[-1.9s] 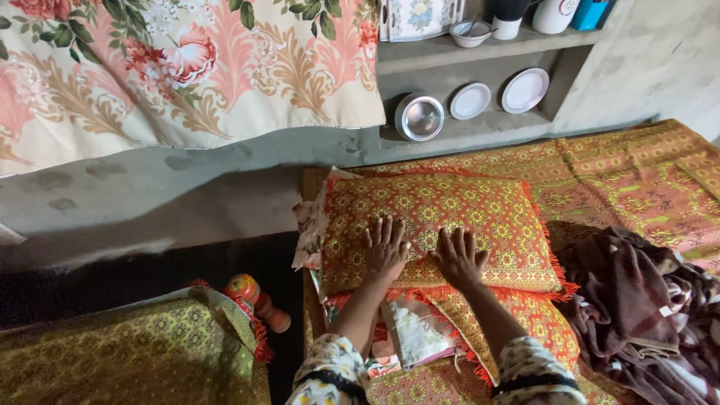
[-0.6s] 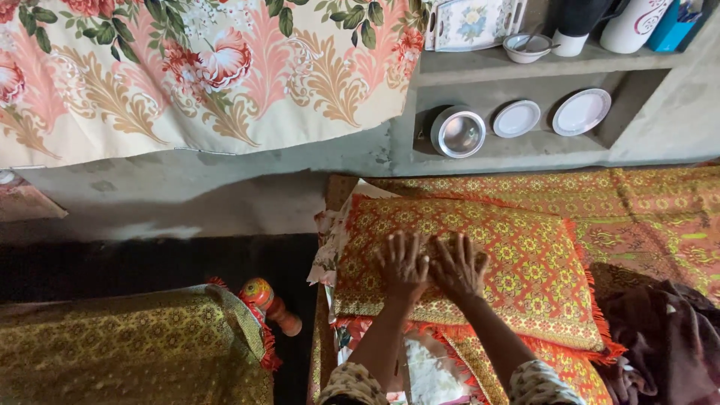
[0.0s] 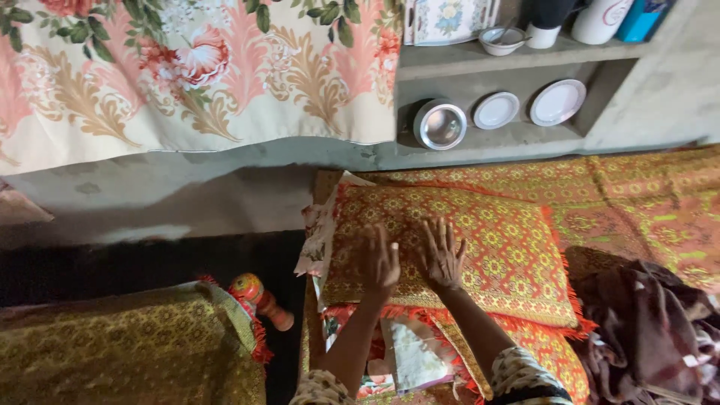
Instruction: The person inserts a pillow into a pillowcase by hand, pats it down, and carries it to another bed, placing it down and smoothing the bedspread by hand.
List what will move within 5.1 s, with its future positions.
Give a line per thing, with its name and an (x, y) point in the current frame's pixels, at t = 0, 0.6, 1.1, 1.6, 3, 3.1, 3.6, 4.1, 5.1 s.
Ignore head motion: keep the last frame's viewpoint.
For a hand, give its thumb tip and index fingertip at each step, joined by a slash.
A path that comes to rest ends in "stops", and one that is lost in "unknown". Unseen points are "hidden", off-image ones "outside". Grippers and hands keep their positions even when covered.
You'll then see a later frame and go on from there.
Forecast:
red and gold patterned pillow with fringed pillowcase: (446, 254) (415, 253) (410, 261) (419, 258) (425, 270) (418, 269) (419, 264) (426, 250) (447, 227)
left hand: (393, 242)/(372, 223) (495, 262)/(489, 238) (438, 242)/(427, 220) (439, 243)/(431, 220) (390, 269)/(381, 246) (377, 273)/(365, 248) (404, 290)/(396, 262) (408, 309)/(402, 273) (386, 218)/(388, 212)
right hand: (416, 246)/(426, 220) (485, 264)/(488, 247) (486, 257)/(512, 245) (461, 261)/(475, 230) (399, 268)/(395, 243) (410, 267)/(408, 241) (412, 286)/(411, 260) (445, 320)/(452, 271) (487, 222)/(494, 219)

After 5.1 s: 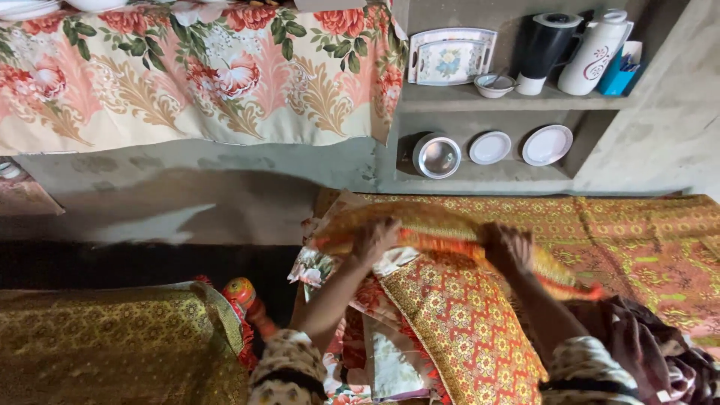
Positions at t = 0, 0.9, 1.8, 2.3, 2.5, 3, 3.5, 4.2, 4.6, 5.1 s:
red and gold patterned pillow with fringed pillowcase: (444, 239) (430, 236) (438, 240) (432, 243) (436, 244) (459, 230) (430, 264) (420, 285) (409, 277) (412, 276)
left hand: (389, 228)/(391, 222) (386, 181)/(385, 169) (382, 189)/(369, 168) (379, 224)/(365, 178) (380, 222)/(367, 185) (388, 174)/(371, 152) (444, 252)/(445, 227) (367, 265)/(357, 244) (357, 263)/(348, 242) (406, 260)/(398, 237)
right hand: (481, 235)/(488, 233) (426, 207)/(428, 180) (429, 214)/(431, 191) (464, 241)/(467, 192) (468, 240)/(474, 201) (502, 196)/(497, 162) (450, 260)/(455, 242) (390, 271)/(401, 247) (416, 267)/(431, 248) (417, 257)/(417, 238)

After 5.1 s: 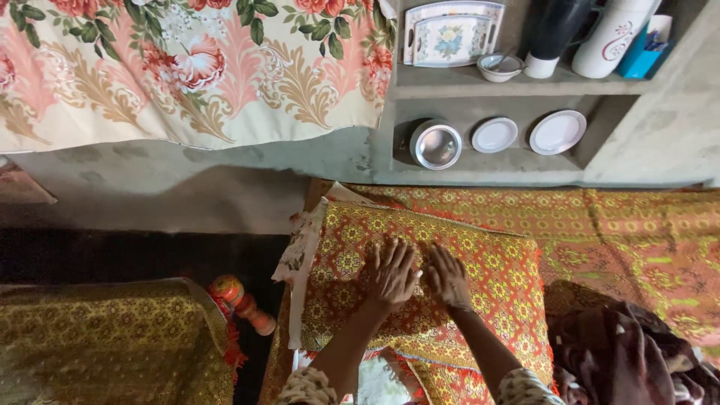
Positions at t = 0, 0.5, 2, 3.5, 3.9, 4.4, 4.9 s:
red and gold patterned pillow with fringed pillowcase: (425, 287) (424, 292) (439, 301) (446, 285) (440, 293) (431, 297) (423, 302)
left hand: (420, 270)/(412, 243) (392, 232)/(381, 213) (377, 226)/(376, 209) (374, 309)/(372, 302) (399, 311)/(387, 304) (495, 312)/(490, 278) (402, 262)/(389, 236)
right hand: (431, 266)/(433, 244) (442, 251)/(446, 231) (449, 240)/(460, 232) (446, 356)/(444, 342) (448, 300)/(466, 277) (434, 303)/(448, 265) (443, 318)/(461, 287)

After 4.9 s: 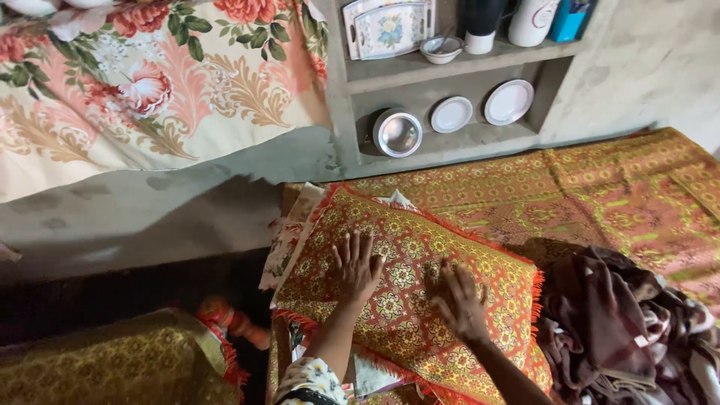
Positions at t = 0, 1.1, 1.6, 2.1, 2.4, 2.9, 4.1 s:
red and gold patterned pillow with fringed pillowcase: (411, 290) (415, 298) (417, 298) (450, 278) (472, 279) (510, 395) outside
left hand: (383, 256)/(368, 233) (365, 297)/(340, 285) (346, 308)/(312, 321) (362, 276)/(336, 281) (389, 278)/(359, 257) (401, 317)/(383, 334) outside
right hand: (432, 302)/(444, 269) (414, 246)/(421, 222) (420, 241)/(429, 224) (494, 225)/(487, 219) (581, 248)/(558, 228) (657, 297)/(658, 288) outside

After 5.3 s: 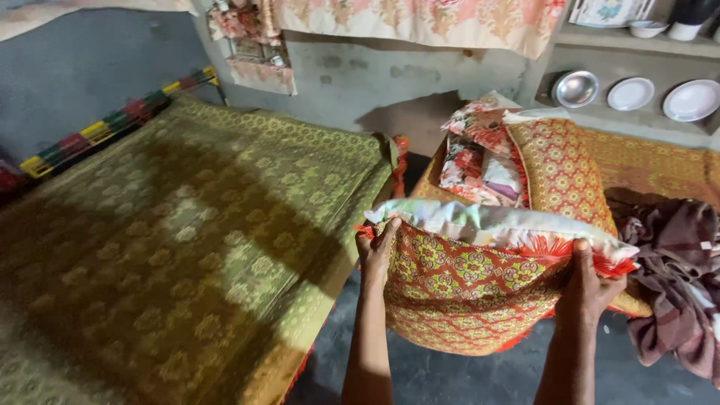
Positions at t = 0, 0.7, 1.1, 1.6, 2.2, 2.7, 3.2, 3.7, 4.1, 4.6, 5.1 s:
red and gold patterned pillow with fringed pillowcase: (478, 279) (428, 357) (344, 373) outside outside outside outside outside outside outside outside
left hand: (396, 222)/(393, 215) (326, 286)/(320, 276) (229, 315)/(232, 297) (103, 367)/(100, 352) (68, 397)/(62, 389) outside outside outside outside outside outside
right hand: (581, 241)/(592, 240) (529, 276)/(542, 271) (448, 295)/(470, 287) (337, 346)/(357, 342) (281, 352)/(304, 344) (158, 361)/(185, 355) (43, 386)/(91, 363) outside/(22, 344) (23, 295)/(82, 283) outside/(50, 253) outside

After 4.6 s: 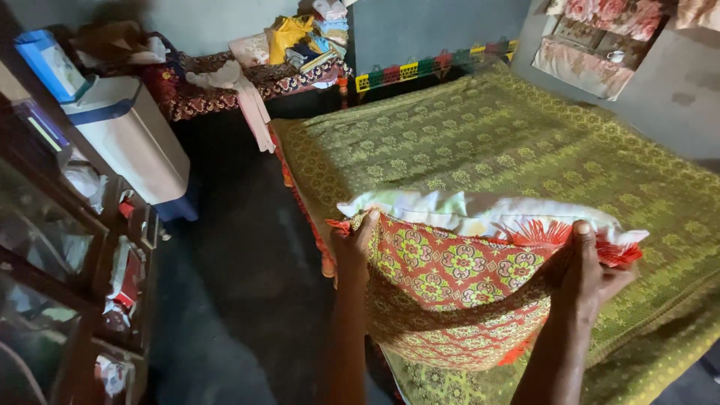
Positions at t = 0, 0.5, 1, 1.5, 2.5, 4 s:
red and gold patterned pillow with fringed pillowcase: (467, 283) (424, 232) (384, 179) (340, 131) (302, 78) (289, 26)
left hand: (372, 213)/(363, 205) (325, 168)/(344, 161) (319, 120)/(312, 123) (287, 90)/(288, 96) (255, 54)/(270, 55) outside
right hand: (587, 227)/(616, 236) (536, 174)/(573, 186) (478, 134)/(512, 145) (412, 83)/(427, 89) (353, 37)/(379, 51) outside/(338, 0)

